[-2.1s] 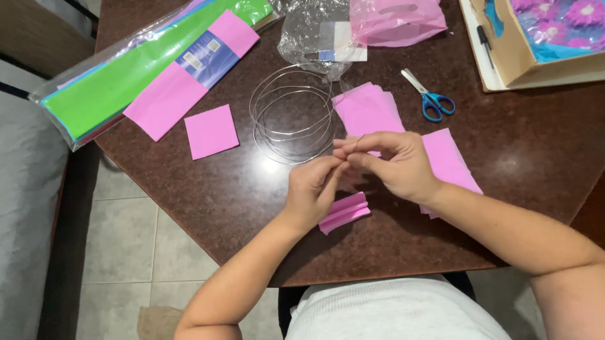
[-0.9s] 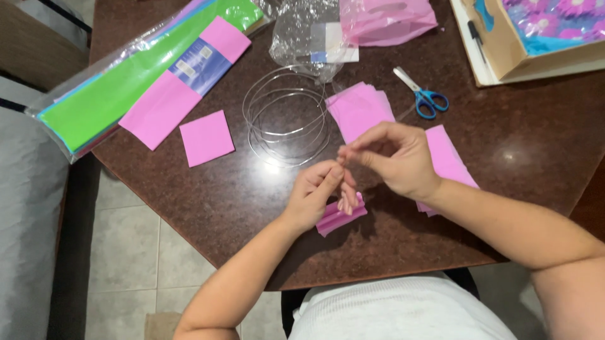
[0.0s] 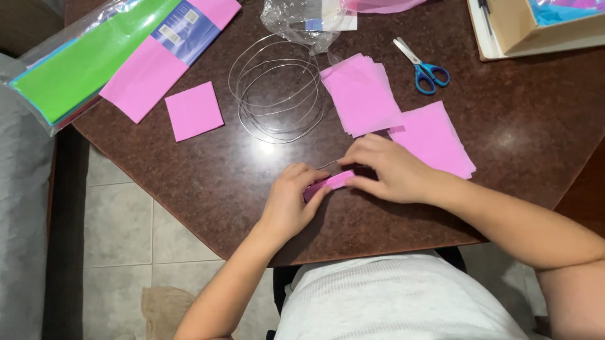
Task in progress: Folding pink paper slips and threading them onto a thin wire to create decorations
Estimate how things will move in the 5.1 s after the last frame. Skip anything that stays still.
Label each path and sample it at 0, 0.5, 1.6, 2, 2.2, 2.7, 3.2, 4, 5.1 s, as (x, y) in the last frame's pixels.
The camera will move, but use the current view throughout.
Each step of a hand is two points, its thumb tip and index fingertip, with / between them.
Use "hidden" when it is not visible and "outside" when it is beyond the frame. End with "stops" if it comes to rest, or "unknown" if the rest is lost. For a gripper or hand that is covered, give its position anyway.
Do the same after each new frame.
accordion-folded pink paper strip: (330, 184) (337, 192) (352, 84) (334, 74) (338, 75) (369, 98) (357, 96) (358, 112) (374, 120)
short piece of thin wire: (333, 162) (333, 162) (352, 161) (359, 160) (382, 130) (383, 132) (361, 119) (363, 140) (376, 145)
left hand: (328, 190)/(329, 176) (333, 198)/(332, 190) (346, 91)/(350, 82) (331, 82)/(332, 69) (338, 85)/(333, 69) (364, 106)/(362, 92) (354, 100)/(348, 89) (364, 118)/(357, 101) (373, 125)/(353, 114)
right hand: (343, 179)/(342, 166) (343, 194)/(347, 190) (351, 183)/(356, 183) (349, 169)/(329, 153) (372, 114)/(366, 117) (361, 109)/(392, 106) (358, 123)/(360, 119) (399, 82)/(393, 75) (374, 100)/(370, 109)

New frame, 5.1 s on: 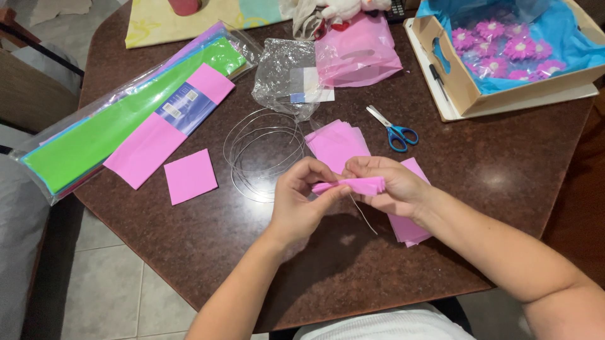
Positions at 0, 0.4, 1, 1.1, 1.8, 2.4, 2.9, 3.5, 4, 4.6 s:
accordion-folded pink paper strip: (349, 186) (333, 169) (334, 168) (335, 168) (336, 169) (333, 176) (335, 179) (345, 183) (332, 172) (343, 181)
short piece of thin wire: (356, 205) (345, 193) (360, 192) (355, 189) (346, 178) (344, 180) (342, 177) (361, 202) (341, 176) (352, 188)
left hand: (349, 189)/(331, 180) (332, 171)/(316, 164) (336, 167)/(326, 156) (338, 169)/(330, 158) (335, 168)/(330, 159) (335, 174)/(331, 171) (334, 171)/(334, 170) (348, 183)/(342, 177) (335, 167)/(329, 163) (344, 177)/(337, 170)
right hand: (351, 165)/(348, 172) (348, 171)/(341, 176) (344, 183)/(337, 188) (349, 176)/(334, 181) (342, 179)/(343, 179) (346, 181)/(342, 181) (345, 177)/(345, 180) (353, 195)/(350, 198) (342, 179)/(339, 175) (351, 190)/(351, 197)

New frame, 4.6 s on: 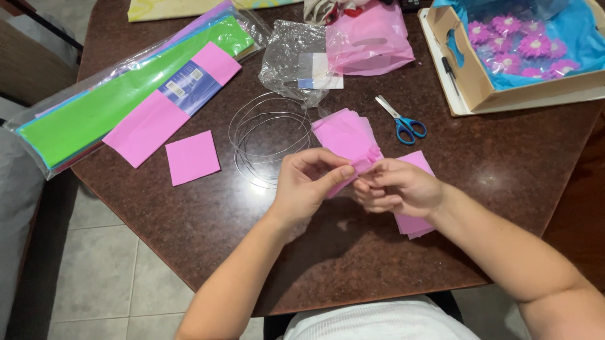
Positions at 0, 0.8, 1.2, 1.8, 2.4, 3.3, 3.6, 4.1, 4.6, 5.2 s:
accordion-folded pink paper strip: (354, 170) (347, 161) (352, 163) (343, 161) (345, 160) (338, 171) (318, 195) (309, 203) (300, 210) (261, 205)
short piece of thin wire: (363, 178) (356, 171) (354, 169) (352, 166) (367, 189) (352, 178) (325, 210) (300, 237) (267, 227) (267, 227)
stack of pink paper slips: (345, 137) (345, 137) (345, 137) (345, 137) (345, 137) (345, 137) (345, 137) (345, 137) (345, 137) (355, 216)
stack of pink paper slips: (414, 196) (414, 196) (414, 196) (414, 196) (414, 196) (414, 196) (414, 196) (414, 198) (432, 197) (430, 183)
left hand: (355, 166)/(348, 159) (348, 162)/(342, 156) (351, 166)/(346, 160) (345, 158)/(338, 154) (346, 158)/(341, 152) (345, 171)/(338, 163) (323, 200)/(324, 198) (344, 179)/(346, 166) (318, 193)/(319, 177) (290, 230)/(292, 216)
right hand: (361, 180)/(361, 187) (360, 170)/(354, 178) (350, 179)/(352, 186) (354, 171)/(353, 168) (357, 174)/(353, 177) (354, 178)/(351, 179) (374, 141)/(373, 136) (395, 164)/(397, 148) (374, 161)/(377, 147) (376, 272)/(369, 245)

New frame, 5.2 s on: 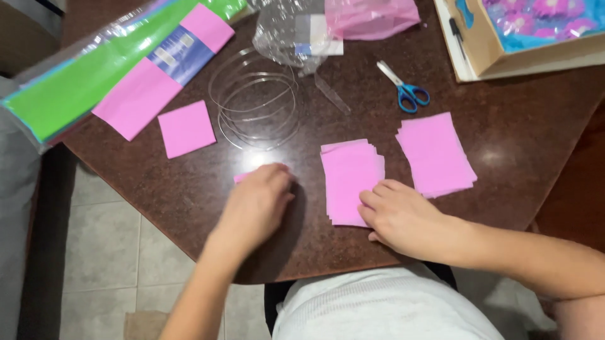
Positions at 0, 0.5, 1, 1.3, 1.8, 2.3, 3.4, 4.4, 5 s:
stack of pink paper slips: (353, 182) (351, 193) (319, 221) stops
thin pink paper slip: hidden hidden (354, 202) (353, 201) (351, 197) (351, 197) (355, 154) (349, 139) (349, 139)
thin pink paper slip: hidden hidden hidden hidden hidden hidden hidden (312, 230) (342, 206)
left hand: (287, 199)/(289, 185) (343, 242)/(347, 229) (346, 242)/(347, 238) (348, 244)/(351, 239) (347, 237)/(351, 231) (348, 235)/(351, 231) (315, 258)/(311, 255) (317, 263)/(309, 260) (331, 252)/(339, 242)
right hand: (373, 240)/(367, 213) (374, 182)/(382, 174) (376, 184)/(381, 179) (362, 173)/(365, 168) (351, 165)/(353, 161) (343, 168)/(343, 159) (351, 123)/(355, 121) (318, 192)/(319, 191) (354, 174)/(354, 170)

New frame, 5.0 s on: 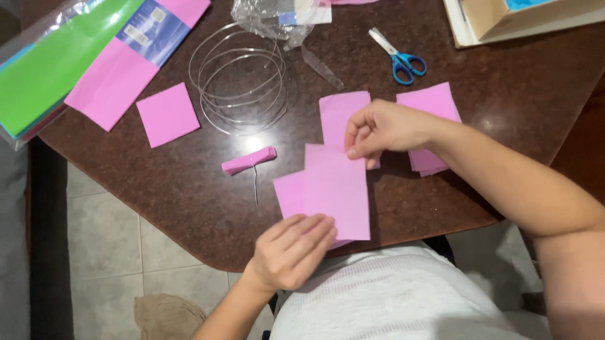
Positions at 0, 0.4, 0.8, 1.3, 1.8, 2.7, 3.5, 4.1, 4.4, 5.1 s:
stack of pink paper slips: (293, 196) (293, 196) (293, 196) (293, 196) (293, 196) (293, 196) (301, 186) (296, 184) stops
thin pink paper slip: (337, 192) (360, 148) (352, 128) (352, 129) (353, 128) (351, 135) stops
left hand: (326, 243)/(335, 232) (362, 198)/(366, 191) (347, 162)/(352, 158) (351, 167)/(355, 163) (351, 168)/(355, 164) (345, 182)/(342, 173) (314, 227)/(305, 216) (309, 212)/(303, 213) (306, 213)/(303, 208) (309, 217)/(306, 214)
right hand: (349, 156)/(349, 152) (364, 113)/(365, 107) (357, 93)/(359, 87) (357, 100)/(361, 94) (359, 97)/(362, 93) (339, 162)/(319, 117) (343, 181)/(319, 121) (343, 179)/(331, 153) (342, 179)/(338, 160) (328, 208)/(326, 205)

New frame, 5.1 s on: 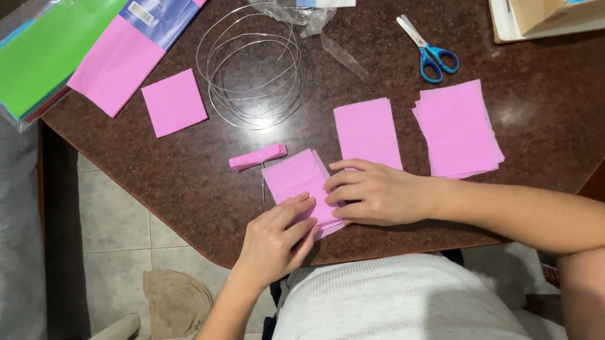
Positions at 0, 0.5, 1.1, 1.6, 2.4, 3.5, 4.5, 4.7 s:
stack of pink paper slips: (304, 190) (294, 181) stops
thin pink paper slip: hidden (313, 196) (370, 145) (370, 142) (370, 142) (370, 142) (372, 147) (370, 147)
left hand: (316, 226)/(314, 222) (318, 233)/(324, 222) (382, 187)/(386, 176) (378, 178)/(386, 169) (376, 181)/(384, 172) (375, 183)/(382, 173) (350, 182)/(358, 168) (301, 218)/(310, 212)
right hand: (338, 218)/(335, 214) (344, 175)/(334, 221) (369, 113)/(375, 105) (371, 108)/(380, 104) (374, 112)/(382, 108) (371, 110)/(381, 104) (363, 111)/(350, 95) (357, 140)/(347, 116)

